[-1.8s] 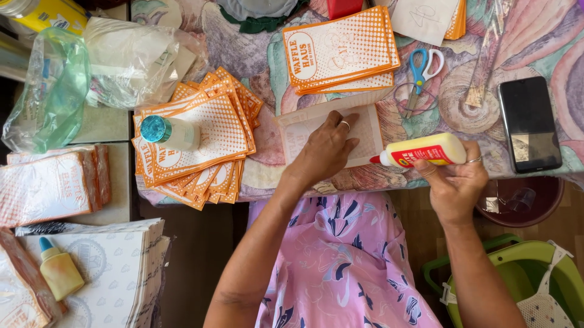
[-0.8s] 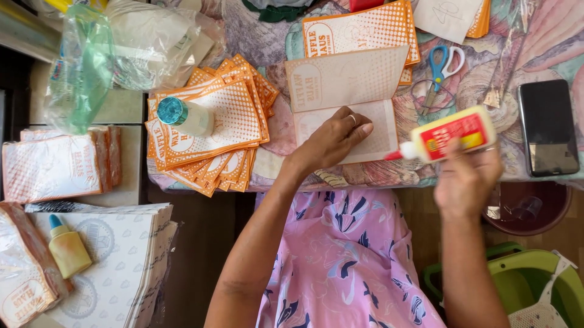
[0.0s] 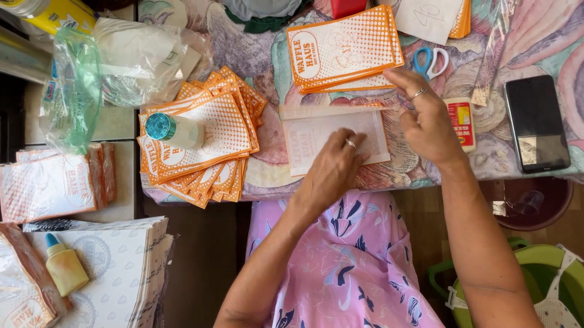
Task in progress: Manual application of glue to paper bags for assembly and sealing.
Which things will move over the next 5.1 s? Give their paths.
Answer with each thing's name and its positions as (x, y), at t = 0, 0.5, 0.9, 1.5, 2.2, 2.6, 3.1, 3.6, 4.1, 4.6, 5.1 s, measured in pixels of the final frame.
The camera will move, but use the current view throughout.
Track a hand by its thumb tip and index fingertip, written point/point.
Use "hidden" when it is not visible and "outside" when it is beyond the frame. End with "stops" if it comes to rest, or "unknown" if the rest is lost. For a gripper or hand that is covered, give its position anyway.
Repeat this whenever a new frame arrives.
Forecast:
left hand: (366, 154)/(367, 135) (324, 174)/(327, 169) (324, 171)/(330, 170) (310, 170)/(314, 168) (309, 172)/(314, 168) (311, 172)/(314, 167) (313, 173)/(314, 168) (331, 163)/(341, 154) (350, 138)/(345, 110) (317, 141)/(280, 119) (308, 152)/(273, 130)
right hand: (404, 111)/(385, 71) (393, 127)/(373, 138) (397, 131)/(375, 136) (384, 159)/(380, 157) (383, 162)/(381, 158) (381, 162)/(381, 156) (384, 153)/(377, 134) (387, 156)/(376, 110) (389, 158)/(375, 111) (349, 157)/(354, 94) (326, 209)/(322, 147)

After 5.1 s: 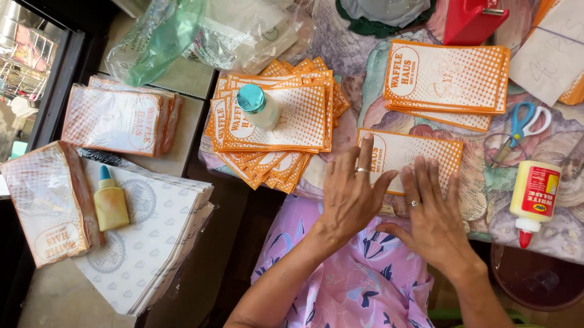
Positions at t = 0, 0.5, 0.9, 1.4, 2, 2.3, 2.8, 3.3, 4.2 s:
orange and white Waffle Haus paper bag: (409, 162) (410, 146) (277, 104) (282, 114) stops
orange and white Waffle Haus paper bag: (445, 76) (445, 76) (445, 76) (448, 75) (423, 160) (427, 162) (425, 158) (443, 154) (431, 182)
small translucent bottle with teal cap: (258, 107) (248, 104) (238, 98) (262, 102) stops
left hand: (396, 171)/(369, 138) (268, 107)/(211, 90) (262, 99)/(191, 85) (280, 112)/(230, 111) (411, 187)/(417, 183) (416, 183)/(413, 185) (425, 181)/(413, 179) (446, 184)/(450, 172) (376, 187)/(386, 181)
right hand: (380, 229)/(405, 169) (447, 174)/(429, 154) (272, 144)/(264, 119) (468, 109)/(453, 96) (453, 186)/(438, 183) (498, 201)/(492, 176) (507, 202)/(484, 191) (488, 188)/(454, 168) (409, 219)/(400, 203)

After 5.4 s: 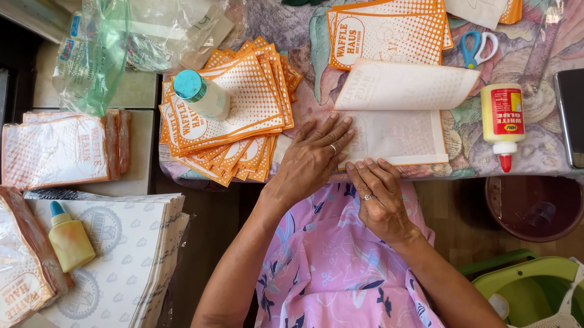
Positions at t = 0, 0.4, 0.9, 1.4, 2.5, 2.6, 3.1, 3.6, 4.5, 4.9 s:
orange and white Waffle Haus paper bag: (394, 123) (397, 123) (395, 129) (397, 133) (397, 133) (397, 133) (398, 134) (393, 134) stops
left hand: (347, 155)/(356, 130) (346, 156)/(357, 130) (346, 155)/(357, 131) (347, 156)/(355, 134) (346, 170)/(352, 134) (347, 171)/(353, 134) (346, 168)/(359, 140) (342, 172)/(344, 169) (337, 171)/(336, 176) (338, 172)/(334, 176)
right hand: (361, 181)/(348, 166) (361, 179)/(347, 161) (360, 181)/(345, 165) (360, 181)/(345, 167) (383, 181)/(373, 164) (383, 181)/(373, 166) (379, 180)/(361, 168) (379, 183)/(359, 171) (420, 182)/(405, 166) (437, 185)/(425, 165)

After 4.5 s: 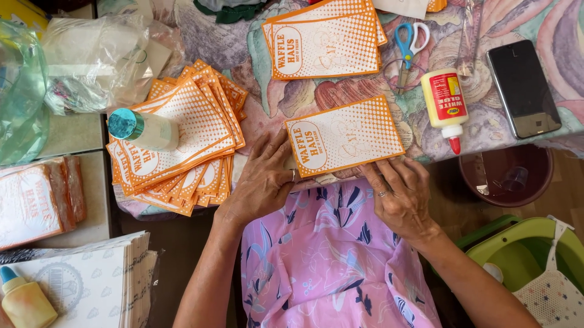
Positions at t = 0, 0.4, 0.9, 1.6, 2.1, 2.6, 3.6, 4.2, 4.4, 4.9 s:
white glue bottle with red label and tip: (445, 101) (445, 101) (445, 101) (445, 101) (445, 101) (445, 101) (445, 101) (445, 101) (441, 103) (422, 100)
orange and white Waffle Haus paper bag: (345, 136) (346, 137) (345, 136) (344, 138) (343, 139) (344, 139) (337, 116) (324, 117) stops
left hand: (298, 179)/(298, 184) (299, 180)/(297, 185) (298, 180)/(300, 183) (299, 182)/(303, 183) (298, 171)/(303, 152) (308, 175)/(306, 128) (310, 173)/(335, 161) (350, 159)/(360, 140) (351, 151)/(358, 143) (358, 150)/(347, 115)
right hand: (379, 177)/(360, 164) (396, 177)/(379, 160) (413, 172)/(404, 155) (359, 183)/(339, 171) (336, 189)/(297, 178) (380, 181)/(370, 163) (400, 174)/(394, 154) (444, 117)/(470, 96) (429, 115)/(461, 90) (412, 110)/(433, 92)

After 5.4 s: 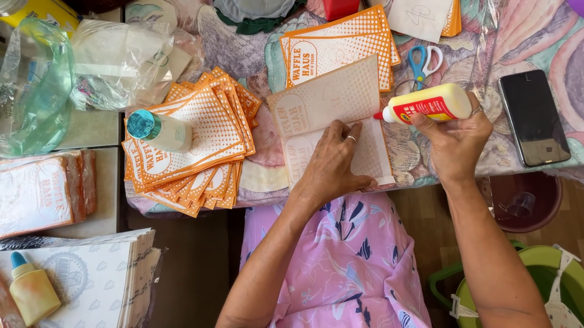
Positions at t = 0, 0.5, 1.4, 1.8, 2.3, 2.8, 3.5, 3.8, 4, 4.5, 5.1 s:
white glue bottle with red label and tip: (427, 106) (447, 156) (383, 177) (338, 177) (454, 124) stops
orange and white Waffle Haus paper bag: (330, 129) (330, 128) (332, 127) (328, 123) (328, 126) (350, 142) (336, 152) stops
left hand: (373, 187)/(361, 128) (377, 187)/(361, 125) (353, 144)/(357, 139) (349, 137)/(350, 146) (359, 131)/(353, 139) (358, 142)/(322, 99) (307, 190)/(315, 182) (310, 186)/(313, 180) (310, 184)/(312, 178) (309, 183)/(311, 175) (281, 192)/(300, 176)
right hand: (413, 113)/(437, 100) (437, 167)/(455, 147) (376, 189)/(395, 174) (340, 190)/(357, 171) (457, 118)/(478, 102) (438, 134)/(431, 121) (394, 174)/(384, 173) stops

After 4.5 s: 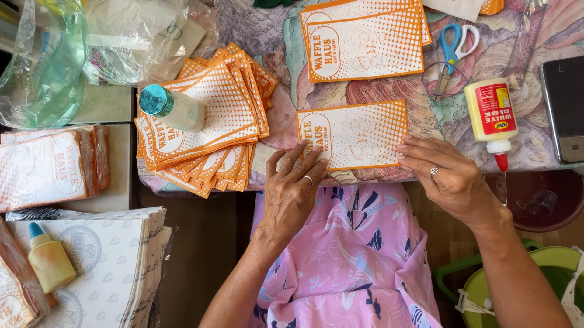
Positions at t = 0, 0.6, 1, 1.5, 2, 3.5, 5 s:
left hand: (323, 169)/(326, 161) (293, 176)/(314, 160) (312, 174)/(313, 165) (309, 178)/(313, 167) (292, 174)/(307, 168) (349, 168)/(325, 134) (354, 141)/(334, 107)
right hand: (410, 164)/(399, 161) (412, 163)/(400, 161) (411, 163)/(401, 160) (407, 165)/(401, 161) (407, 164)/(401, 160) (401, 166)/(391, 107) (402, 166)/(391, 106)

